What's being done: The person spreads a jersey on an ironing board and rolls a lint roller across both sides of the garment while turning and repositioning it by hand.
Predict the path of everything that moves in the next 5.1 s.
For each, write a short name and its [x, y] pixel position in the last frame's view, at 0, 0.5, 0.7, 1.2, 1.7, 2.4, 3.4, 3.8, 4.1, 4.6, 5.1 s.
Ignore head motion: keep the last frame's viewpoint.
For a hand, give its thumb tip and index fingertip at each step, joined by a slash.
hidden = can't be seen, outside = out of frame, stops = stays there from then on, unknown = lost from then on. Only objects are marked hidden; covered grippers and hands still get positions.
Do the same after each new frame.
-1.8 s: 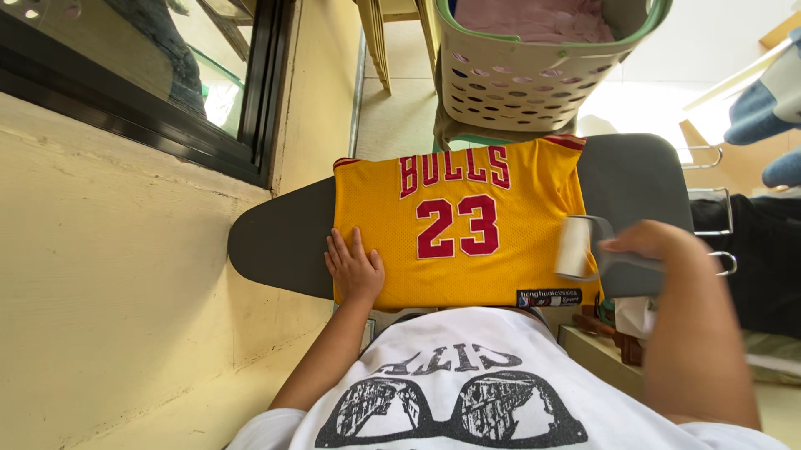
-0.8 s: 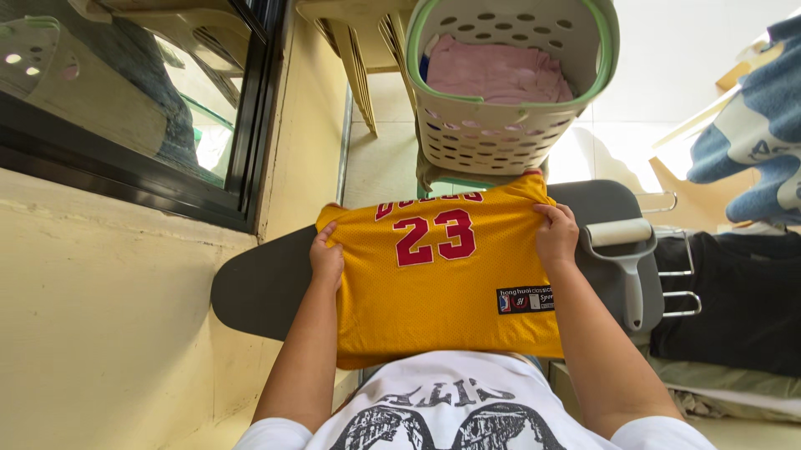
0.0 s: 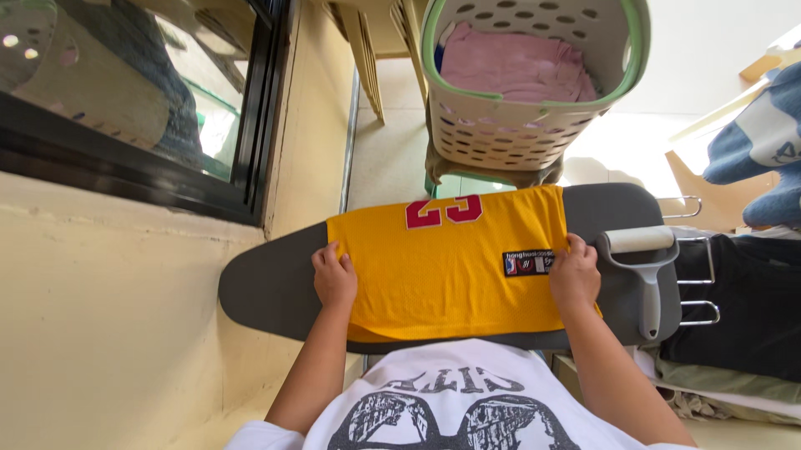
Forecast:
yellow Bulls 23 jersey: [448, 247] [452, 256] [460, 259] [466, 260] [466, 262] [461, 256] [457, 254] [457, 258] [460, 256] [457, 261] [462, 250]
gray-handled lint roller: [643, 262] [643, 262] [643, 262] [643, 262] [643, 262] [515, 279] [413, 248] [402, 270] [377, 309] [386, 312] [390, 271]
left hand: [345, 255]/[333, 244] [359, 338]/[348, 327] [355, 344]/[348, 334] [344, 334]/[335, 324] [340, 348]/[338, 337] [338, 330]/[334, 332] [337, 338]/[337, 338] [334, 337]/[334, 337] [335, 338]/[330, 334] [341, 318]/[338, 303] [341, 324]/[335, 305]
right hand: [559, 251]/[568, 235] [577, 293]/[587, 290] [584, 298]/[593, 299] [595, 304]/[604, 306] [602, 316]/[609, 308] [521, 281]/[530, 276] [410, 251]/[426, 237] [401, 275]/[416, 258] [393, 301]/[409, 286] [401, 306]/[419, 296] [404, 264]/[415, 258]

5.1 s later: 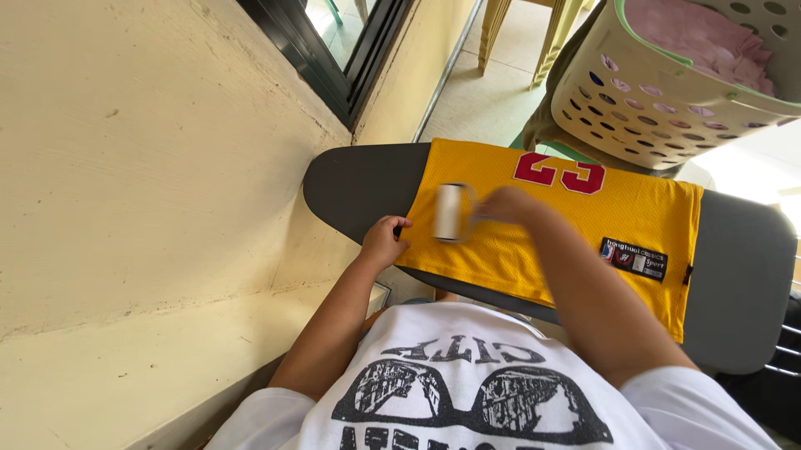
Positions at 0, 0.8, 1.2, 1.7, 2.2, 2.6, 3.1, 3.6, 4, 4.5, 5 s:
yellow Bulls 23 jersey: [557, 219] [555, 226] [553, 218] [552, 211] [562, 214] [554, 240] [560, 224] [559, 227] [556, 233] [555, 236] [564, 211]
gray-handled lint roller: [466, 214] [556, 191] [490, 184] [486, 173] [526, 194] [528, 226] [509, 249] [485, 262] [453, 253] [461, 256] [546, 276]
left hand: [407, 243]/[407, 225] [411, 244]/[411, 227] [419, 239]/[424, 221] [427, 229]/[428, 213] [423, 230]/[424, 214] [424, 233]/[425, 217] [423, 239]/[426, 225] [410, 253]/[417, 230] [406, 259]/[416, 228] [398, 253]/[414, 228] [514, 240]/[522, 204]
right hand: [483, 212]/[491, 211] [552, 184]/[566, 189] [502, 182]/[515, 183] [493, 168]/[505, 172] [543, 201]/[548, 204] [545, 227]/[549, 242] [525, 247]/[532, 251] [499, 258]/[510, 261] [477, 257]/[484, 256] [482, 259]/[492, 259] [565, 287]/[570, 289]

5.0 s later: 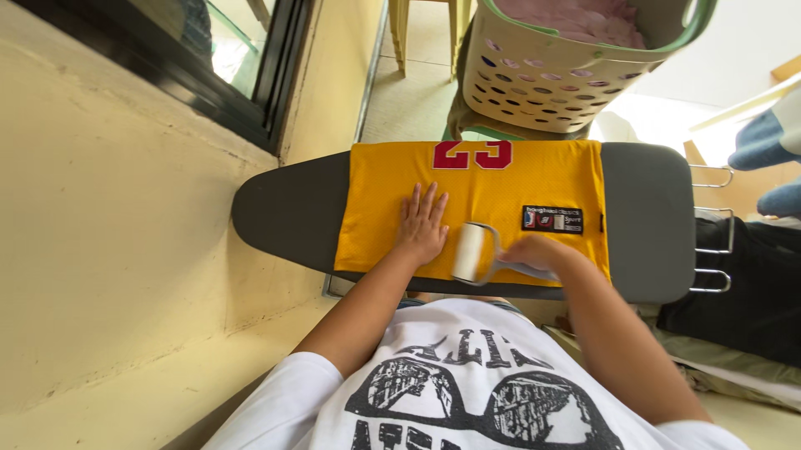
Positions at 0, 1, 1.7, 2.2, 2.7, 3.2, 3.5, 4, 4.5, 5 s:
gray-handled lint roller: [488, 256] [487, 177] [619, 264] [578, 251] [552, 224] [551, 178] [571, 249] [612, 242] [555, 171] [607, 293]
left hand: [446, 230]/[443, 194] [462, 246]/[437, 193] [505, 249]/[504, 197] [505, 262]/[491, 200] [510, 268]/[496, 203] [518, 265]/[507, 201] [518, 263]/[509, 198] [536, 286]/[555, 255] [528, 275]/[513, 216] [537, 271]/[521, 214]
right hand: [505, 263]/[514, 263] [498, 180]/[504, 195] [589, 275]/[599, 282] [589, 258]/[575, 272] [556, 229]/[556, 243] [559, 184]/[554, 200] [578, 254]/[572, 266] [616, 255]/[600, 265] [563, 182]/[560, 192] [610, 298]/[606, 311]

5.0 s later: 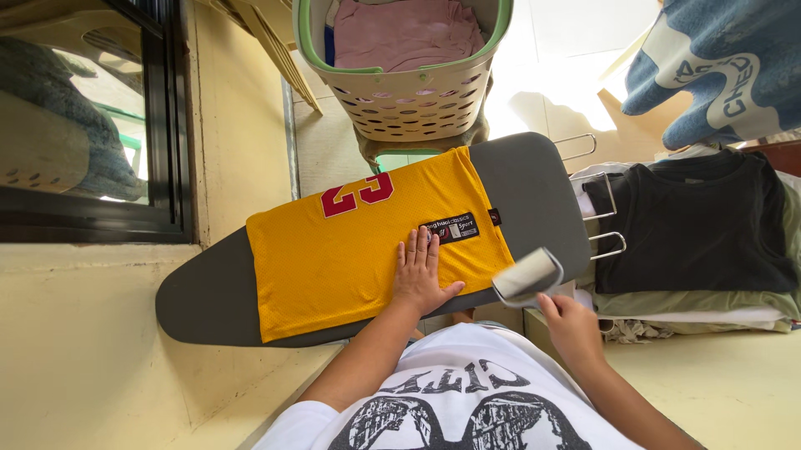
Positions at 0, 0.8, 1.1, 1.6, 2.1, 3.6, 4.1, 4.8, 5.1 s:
yellow Bulls 23 jersey: [373, 240] [373, 240] [373, 240] [373, 240] [373, 240] [375, 248] [408, 247] [381, 248] [374, 164]
gray-handled lint roller: [533, 286] [547, 276] [414, 207] [547, 261] [314, 284] [486, 290] [511, 303] stops
left hand: [463, 284]/[431, 233] [472, 288]/[431, 241] [464, 295]/[418, 252] [409, 295]/[366, 263] [321, 300]/[297, 292] [306, 286]/[306, 285] [364, 240]/[354, 228] [356, 233]/[347, 229] [296, 221]/[295, 216]
right hand: [534, 292]/[539, 303] [548, 265]/[552, 273] [428, 199]/[440, 210] [570, 243]/[587, 236] [376, 251]/[388, 246] [545, 251]/[559, 249] [517, 209]/[536, 197] [317, 171]/[305, 172] [484, 38]/[477, 26]

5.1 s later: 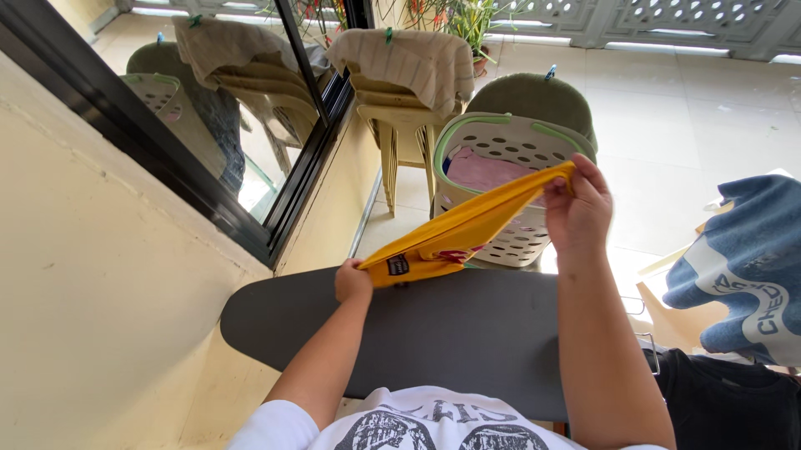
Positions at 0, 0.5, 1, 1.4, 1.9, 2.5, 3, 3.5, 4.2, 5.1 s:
yellow Bulls 23 jersey: [461, 234] [462, 222] [456, 236] [451, 316] [445, 311] [444, 317] [429, 313] [439, 313] stops
gray-handled lint roller: [647, 354] [647, 354] [647, 354] [647, 354] [647, 354] [454, 332] [388, 310] [313, 315] [281, 342] [307, 305]
left hand: [361, 267]/[361, 263] [333, 196]/[331, 185] [318, 213]/[315, 204] [318, 343]/[315, 333] [325, 362]/[322, 353] [327, 364]/[322, 357] [320, 367]/[318, 361] [321, 368]/[315, 361] [321, 373]/[315, 367] [335, 349]/[319, 338]
right hand: [577, 170]/[576, 160] [608, 211]/[611, 194] [607, 236]/[612, 219] [589, 383]/[584, 382] [577, 377]/[577, 374] [491, 344]/[497, 347] [457, 313]/[468, 314] [406, 319]/[421, 317] [373, 340]/[386, 334] [388, 313]/[401, 313]

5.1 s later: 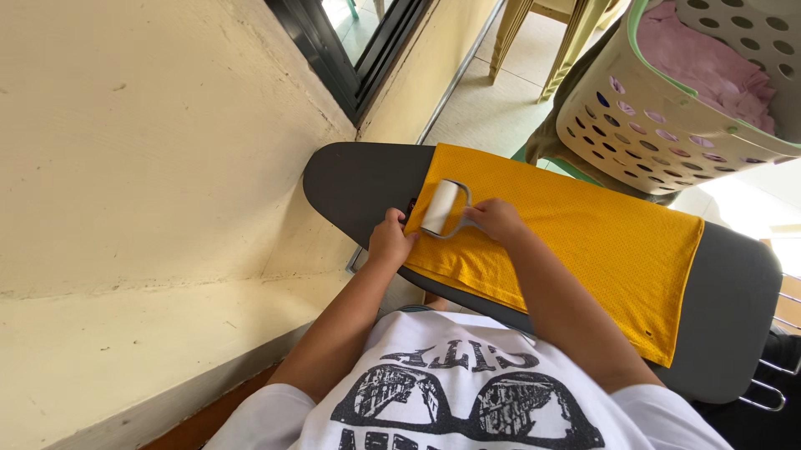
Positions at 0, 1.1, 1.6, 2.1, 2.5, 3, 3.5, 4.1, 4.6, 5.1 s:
yellow Bulls 23 jersey: [551, 240] [546, 234] [556, 238] [564, 251] [570, 245] [582, 251] [577, 251] [585, 244] stops
gray-handled lint roller: [458, 214] [486, 194] [502, 196] [562, 243] [514, 236] [492, 248] [517, 267] [620, 318] [592, 228] [619, 226]
left hand: [415, 237]/[400, 221] [415, 236]/[405, 225] [414, 238]/[405, 227] [476, 285]/[481, 278] [475, 287]/[475, 283] [448, 266]/[446, 262] [407, 250]/[404, 247] [547, 262]/[550, 229] [547, 296]/[535, 230] [538, 288]/[544, 235]
right hand: [475, 214]/[486, 217] [489, 190]/[501, 193] [509, 195]/[519, 203] [569, 240]/[573, 252] [525, 235]/[536, 241] [495, 246]/[507, 250] [522, 258]/[532, 264] [620, 314]/[626, 323] [593, 237]/[585, 247] [612, 237]/[602, 250]

